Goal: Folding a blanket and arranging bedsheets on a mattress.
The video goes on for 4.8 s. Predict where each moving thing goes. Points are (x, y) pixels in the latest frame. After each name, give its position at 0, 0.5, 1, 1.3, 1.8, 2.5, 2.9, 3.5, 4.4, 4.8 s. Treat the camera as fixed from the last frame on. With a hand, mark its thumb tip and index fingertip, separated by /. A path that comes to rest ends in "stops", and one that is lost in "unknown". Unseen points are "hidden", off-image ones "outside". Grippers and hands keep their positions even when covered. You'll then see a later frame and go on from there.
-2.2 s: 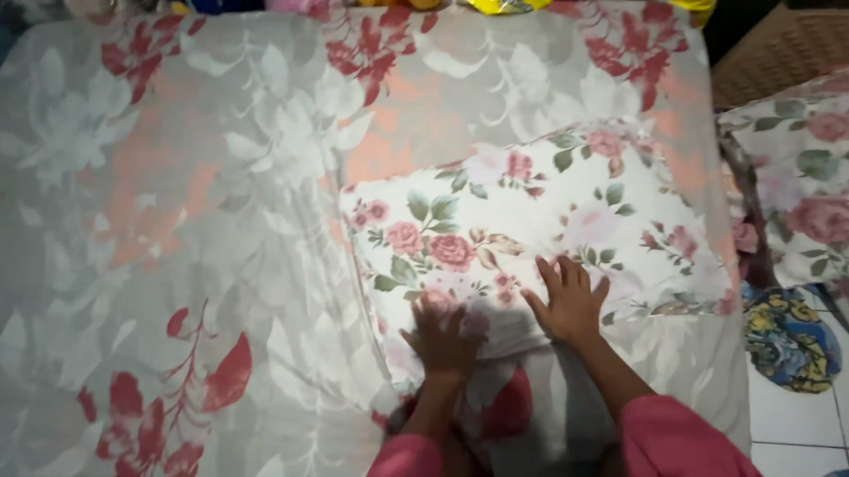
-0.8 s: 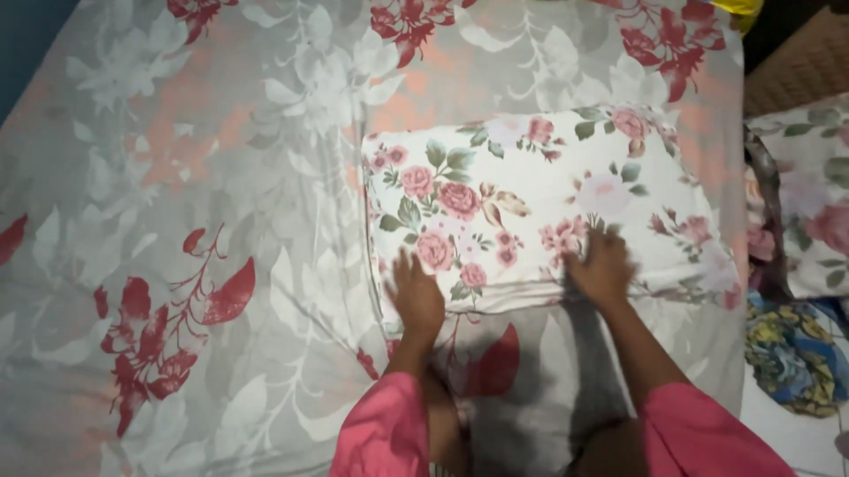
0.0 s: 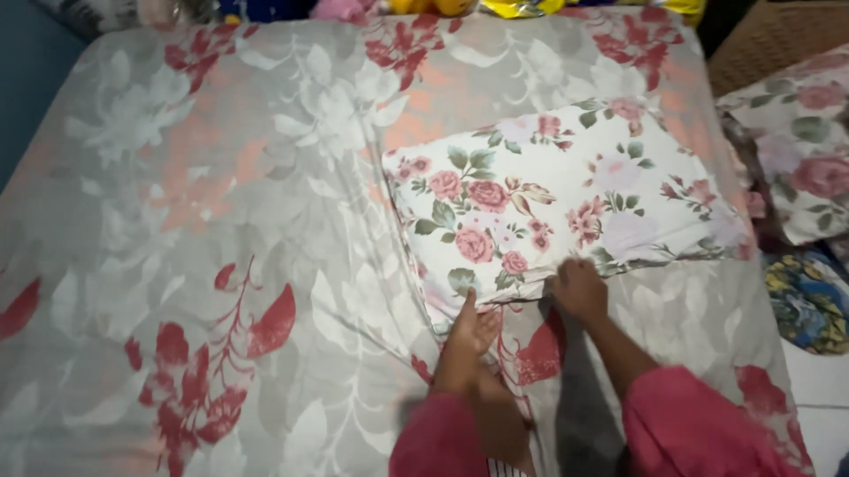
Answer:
white rose-patterned pillow: (557, 205) (546, 200) (466, 269) (363, 283) (219, 383) (237, 448) outside stops
left hand: (471, 287)/(488, 305) (452, 266)/(460, 254) (345, 372)/(356, 342) outside/(228, 437) outside outside outside (380, 308)/(396, 302) (470, 281)/(445, 233) (494, 290)/(467, 238)
right hand: (549, 283)/(559, 266) (591, 263)/(564, 269) (550, 275)/(527, 263) (441, 277)/(410, 261) (251, 405)/(215, 402) (300, 437)/(288, 451) (282, 374)/(280, 386) (478, 281)/(470, 282) (462, 238)/(468, 207) (466, 238)/(467, 206)

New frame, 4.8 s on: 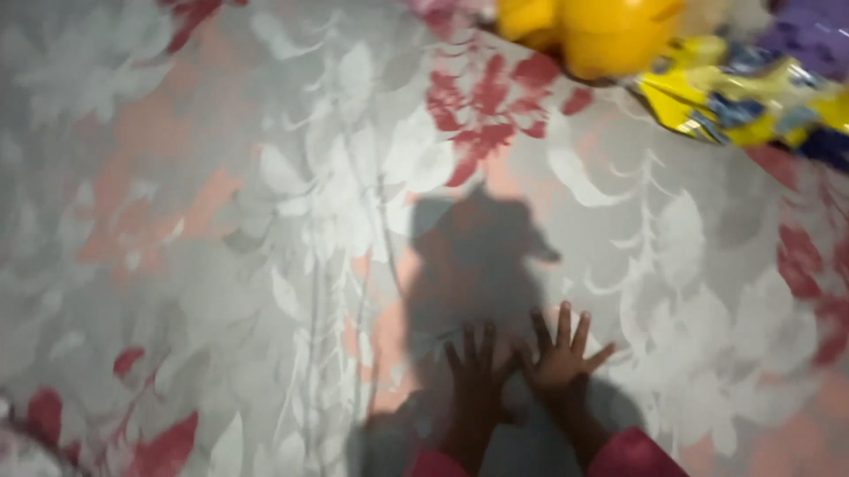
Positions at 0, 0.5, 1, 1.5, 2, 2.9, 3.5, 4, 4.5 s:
grey floral bedsheet: (318, 278) (318, 278) (318, 278) (318, 278) (338, 397) (347, 431) (380, 386) (343, 430) outside
left hand: (521, 417)/(518, 341) (531, 385)/(518, 329) (553, 423)/(512, 385) outside/(589, 419) (632, 389)/(622, 365) (639, 367)/(626, 340) (611, 338)/(603, 320) (606, 316)/(589, 291) outside
right hand: (518, 347)/(538, 309) (520, 329)/(539, 292) (515, 338)/(516, 302) (622, 388)/(642, 349) (629, 362)/(626, 338) (632, 335)/(638, 316) (626, 328)/(629, 322) (600, 290)/(601, 282) (361, 468)/(330, 455)

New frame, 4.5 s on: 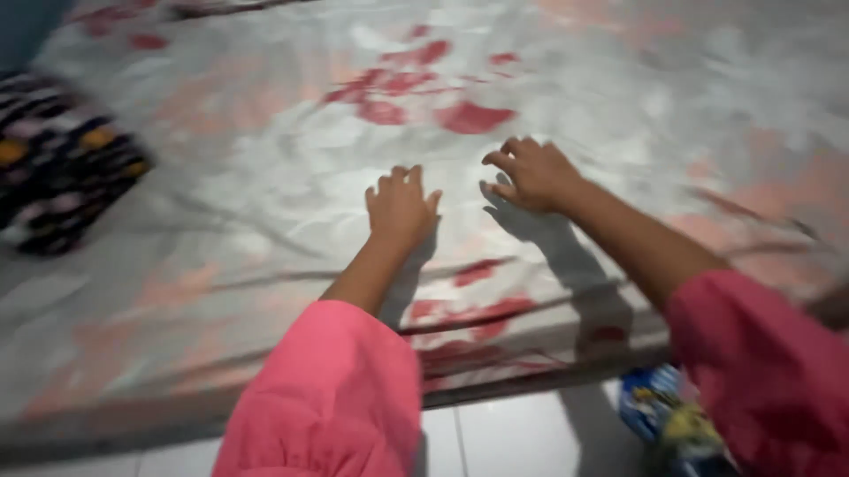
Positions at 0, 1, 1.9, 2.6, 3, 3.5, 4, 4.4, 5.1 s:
grey floral bedsheet: (424, 133) (247, 169) (317, 138) (375, 112) (414, 117) (435, 104) (421, 107) (397, 109) (347, 116)
left hand: (438, 199)/(418, 172) (98, 350)/(122, 378) (129, 350)/(128, 382) (283, 144)/(255, 133) (476, 262)/(449, 244) (465, 236)/(449, 223) (455, 210)/(442, 195) (463, 228)/(451, 200) (126, 295)/(103, 333)
right hand: (493, 192)/(489, 164) (219, 343)/(221, 340) (246, 341)/(249, 335) (410, 282)/(413, 232) (548, 236)/(554, 239) (548, 217)/(562, 225) (524, 191)/(542, 197) (517, 188)/(532, 177) (320, 284)/(294, 256)

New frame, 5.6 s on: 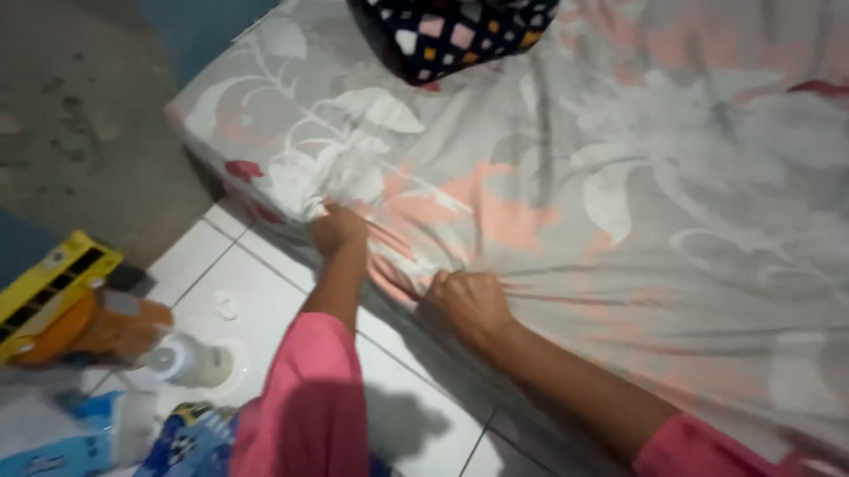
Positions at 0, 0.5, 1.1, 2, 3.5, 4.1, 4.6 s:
grey floral bedsheet: (624, 172) (577, 159) (596, 144) (705, 157) outside outside outside
left hand: (325, 196)/(326, 221) (322, 171)/(312, 203) (339, 175)/(330, 201) (365, 147)/(337, 152) outside outside outside
right hand: (447, 290)/(454, 289) (440, 254)/(443, 249) (453, 265)/(458, 266) (548, 316)/(558, 266) outside outside outside

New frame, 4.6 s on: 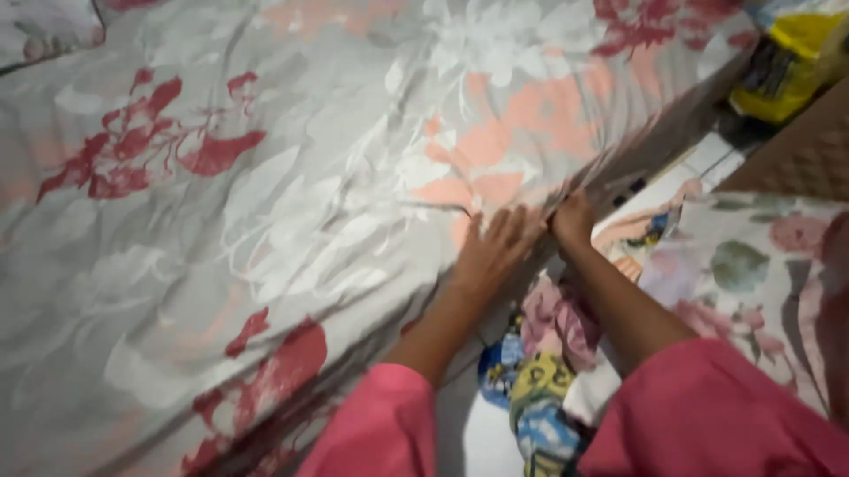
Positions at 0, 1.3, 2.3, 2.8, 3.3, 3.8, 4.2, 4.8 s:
grey floral bedsheet: (265, 159) outside outside outside outside outside outside outside
left hand: (517, 252)/(535, 220) outside (34, 438)/outside (213, 404)/(168, 390) (257, 387)/(218, 360) (231, 395)/(190, 378) outside outside
right hand: (573, 188)/(569, 195) outside/(81, 476) outside (248, 402)/(232, 357) (285, 372)/(271, 340) (281, 363)/(260, 324) (119, 419)/(79, 413) outside

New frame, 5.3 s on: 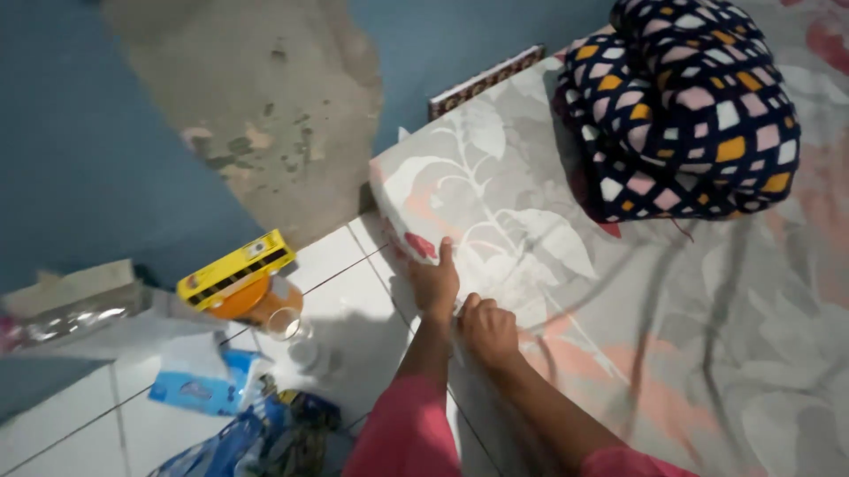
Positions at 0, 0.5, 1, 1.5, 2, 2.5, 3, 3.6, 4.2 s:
grey floral bedsheet: (703, 305) (683, 284) (716, 296) (726, 295) outside stops
left hand: (446, 241)/(404, 254) (426, 243)/(422, 259) (419, 241)/(403, 251) (423, 227)/(397, 237) (502, 215)/(473, 187) (719, 314)/(710, 275) (778, 418)/(767, 373) (789, 435)/(790, 388) (759, 388)/(737, 349)
right hand: (470, 311)/(478, 313) (468, 328)/(477, 319) (461, 319)/(466, 308) (460, 293)/(465, 289) (582, 293)/(567, 266) outside/(809, 475) outside outside outside

